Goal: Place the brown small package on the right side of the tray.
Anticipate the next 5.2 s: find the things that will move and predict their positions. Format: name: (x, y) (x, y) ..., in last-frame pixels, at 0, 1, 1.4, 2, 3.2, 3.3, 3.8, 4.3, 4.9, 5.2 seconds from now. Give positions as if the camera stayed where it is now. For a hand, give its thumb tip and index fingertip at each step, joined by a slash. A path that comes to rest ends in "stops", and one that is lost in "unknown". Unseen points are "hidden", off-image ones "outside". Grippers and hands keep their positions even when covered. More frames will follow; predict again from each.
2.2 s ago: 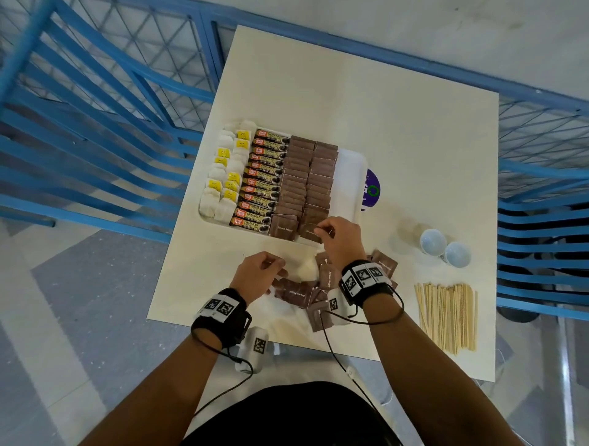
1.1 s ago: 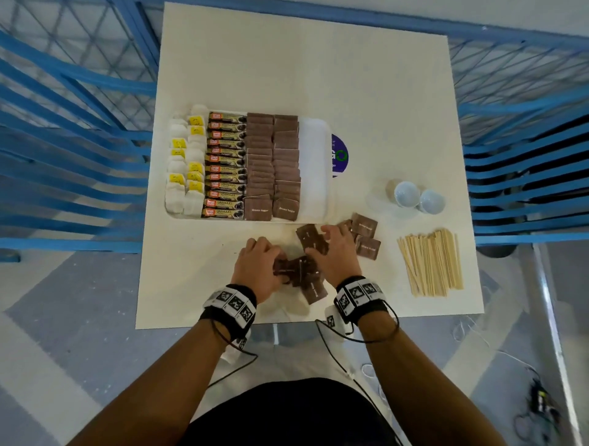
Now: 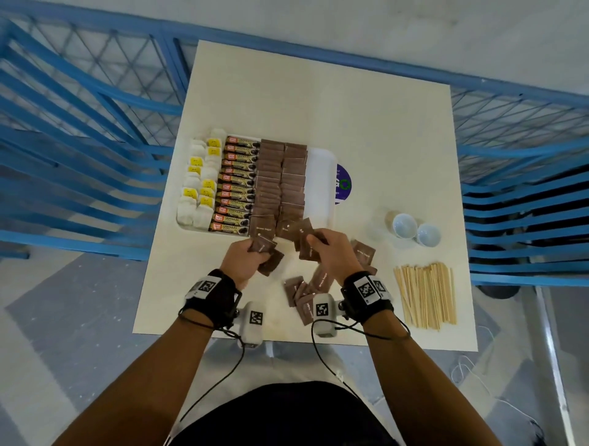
bunch of brown sugar packets: (266, 253) (280, 245) (272, 241) (253, 251) (255, 251) (256, 254) (249, 261) stops
brown sugar packet: (304, 234) (294, 242) (287, 240) (289, 230) hidden hidden hidden hidden hidden hidden
brown sugar packet: hidden hidden hidden hidden (264, 237) (266, 241) (286, 231) stops
left hand: (266, 259)/(272, 250) (281, 241)/(279, 233) (271, 236)/(270, 230) (249, 246)/(251, 244) (259, 239)/(259, 237) (254, 238)/(257, 240) (250, 257)/(256, 249) stops
right hand: (310, 237)/(305, 239) (310, 237)/(307, 239) (291, 237)/(295, 236) (295, 230)/(297, 226) (270, 239)/(272, 235) (272, 239)/(273, 235) (294, 228)/(296, 226) (297, 224)/(295, 223) (286, 234)/(300, 218) (285, 236)/(299, 220)

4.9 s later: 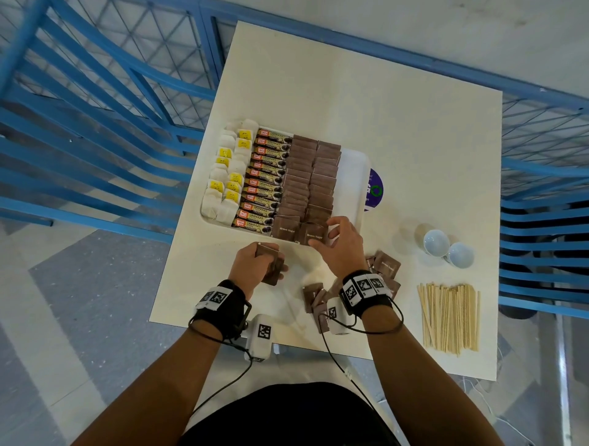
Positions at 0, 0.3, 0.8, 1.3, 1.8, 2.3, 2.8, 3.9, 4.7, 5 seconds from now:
bunch of brown sugar packets: (271, 263) (271, 263) (276, 267) (271, 268) (257, 273) hidden hidden hidden hidden hidden
brown sugar packet: hidden hidden hidden hidden hidden (265, 265) (268, 262) (289, 206) stops
left hand: (269, 260)/(278, 252) (271, 258)/(279, 249) (289, 246)/(285, 246) (280, 253)/(282, 250) (251, 269)/(261, 257) (261, 260)/(263, 247) (265, 256)/(268, 243) (276, 238)/(274, 233) (267, 238)/(267, 239) (271, 241)/(272, 240)
right hand: (311, 240)/(326, 224) (310, 242)/(325, 227) (290, 238)/(290, 240) (286, 240)/(289, 238) (287, 228)/(287, 222) (308, 222)/(303, 213) (292, 240)/(297, 229) (297, 208)/(298, 205) (294, 207)/(294, 198) (310, 197)/(306, 195)

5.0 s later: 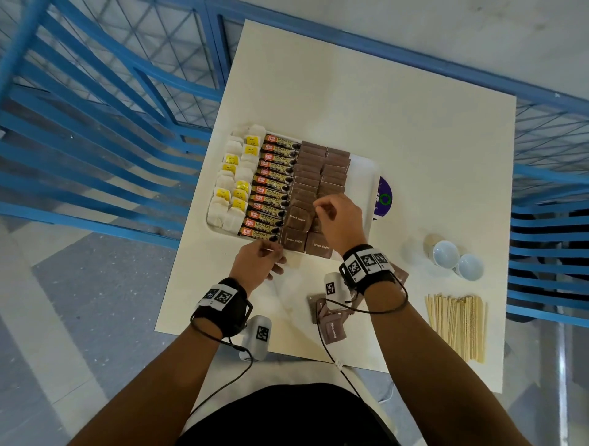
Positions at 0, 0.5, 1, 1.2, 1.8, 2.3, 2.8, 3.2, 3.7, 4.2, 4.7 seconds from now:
bunch of brown sugar packets: (329, 318) (351, 341) (353, 348) (353, 343) (348, 318) (331, 302) (303, 280) (302, 273) (315, 275) stops
brown sugar packet: hidden (353, 297) (350, 297) (353, 295) (340, 260) (322, 242) (324, 225) stops
brown sugar packet: hidden hidden hidden hidden hidden hidden hidden hidden (295, 244) (300, 232) (309, 237)
left hand: (278, 252)/(279, 251) (341, 331)/(325, 287) (326, 313)/(324, 291) (328, 308)/(325, 289) (315, 272)/(316, 255) (307, 258)/(303, 251) (285, 253)/(286, 247) (282, 251)/(289, 244) (297, 242)/(293, 241) stops
right hand: (319, 207)/(315, 205) (357, 298)/(352, 282) (350, 308)/(356, 291) (349, 303)/(358, 289) (348, 264)/(351, 259) (330, 243)/(334, 241) (331, 222)/(336, 221) (332, 222)/(339, 220) (303, 247)/(303, 241) (308, 236)/(308, 228) (316, 237)/(316, 227)

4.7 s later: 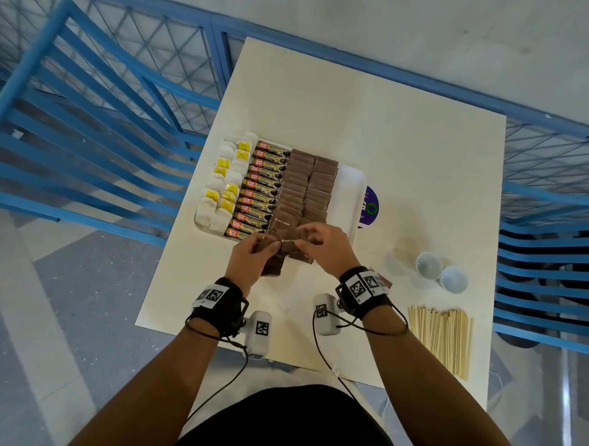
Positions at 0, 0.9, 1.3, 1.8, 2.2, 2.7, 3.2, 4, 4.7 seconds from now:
bunch of brown sugar packets: (272, 261) (266, 257) (271, 253) (273, 253) (266, 244) (265, 246) (262, 251) (259, 250) (261, 242)
brown sugar packet: (290, 239) (313, 213) stops
brown sugar packet: hidden hidden hidden (280, 229) (280, 219) (281, 221) (292, 197) (289, 202) (290, 203)
left hand: (276, 245)/(276, 240) (272, 242)/(272, 239) (272, 244)/(279, 234) (285, 239)/(279, 235) (269, 220)/(270, 222) (269, 222)/(269, 225) (258, 248)/(264, 237) (256, 247)/(263, 236) (258, 241)/(264, 229)
right hand: (297, 240)/(298, 230) (320, 209)/(324, 207) (326, 202)/(331, 200) (285, 222)/(285, 222) (292, 226)/(293, 227) (295, 216)/(292, 217) (301, 195)/(301, 196) (296, 204)/(296, 194) (308, 196)/(302, 186)

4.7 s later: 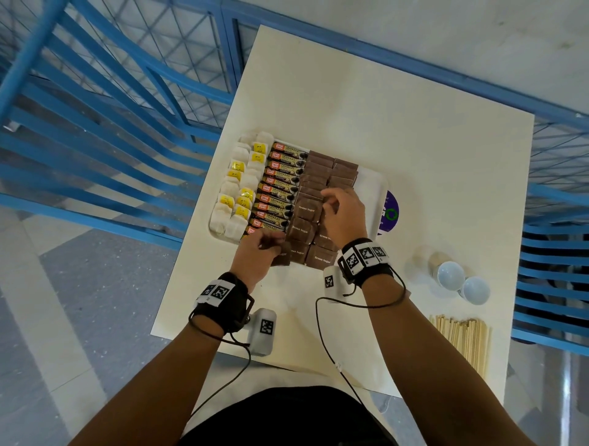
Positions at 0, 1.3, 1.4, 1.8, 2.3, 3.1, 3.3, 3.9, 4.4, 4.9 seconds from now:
brown sugar packet: hidden (311, 201) (313, 189) stops
bunch of brown sugar packets: (408, 297) (408, 297) (408, 297) (408, 297) (408, 297) (408, 297) (404, 310) (398, 311) (399, 313) (389, 286)
left hand: (276, 251)/(283, 238) (286, 225)/(286, 236) (285, 228)/(284, 239) (280, 231)/(281, 239) (282, 231)/(284, 239) (369, 288)/(368, 282) (380, 306)/(387, 288) (376, 305)/(377, 288) (372, 301)/(370, 296) (374, 269)/(374, 266)
right hand: (328, 203)/(322, 192) (316, 200)/(319, 195) (320, 188)/(323, 184) (316, 185)/(318, 185) (318, 184)/(323, 180) (411, 283)/(408, 278) (417, 311)/(416, 306) (397, 318)/(405, 300) (393, 313)/(399, 300) (382, 282)/(385, 275)

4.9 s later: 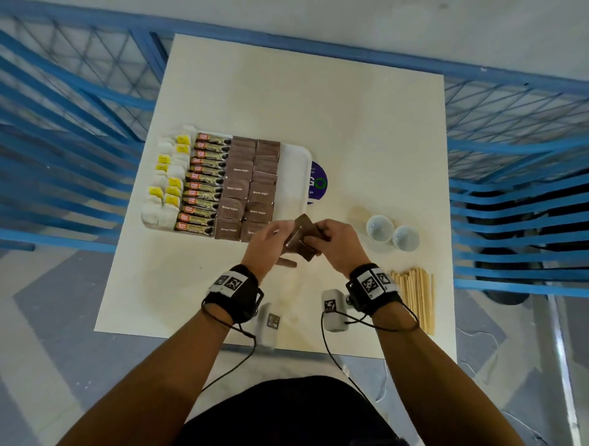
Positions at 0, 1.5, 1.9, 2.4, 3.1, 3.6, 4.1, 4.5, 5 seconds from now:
bunch of brown sugar packets: (302, 237) (235, 202) (236, 212) (237, 213) (233, 206) (230, 204) (228, 208) (230, 205) (234, 205)
brown sugar packet: hidden (233, 178) (254, 163) (257, 169) (246, 157) (246, 157) (246, 157) (246, 157) hidden
brown sugar packet: hidden hidden hidden hidden (222, 177) (222, 174) (261, 153) (262, 154) (256, 147)
left hand: (292, 227)/(295, 226) (227, 185)/(231, 189) (226, 196)/(227, 189) (224, 198)/(225, 191) (223, 182)/(220, 179) (213, 176)/(212, 168) (209, 188)/(208, 176) (213, 187)/(219, 177) (220, 190)/(218, 175)
right hand: (307, 240)/(310, 234) (252, 174)/(250, 182) (266, 164)/(269, 163) (265, 167)/(272, 164) (231, 179)/(236, 180) (231, 178)/(236, 176) (267, 152)/(273, 150) (268, 153)/(277, 148) (219, 181)/(223, 182)

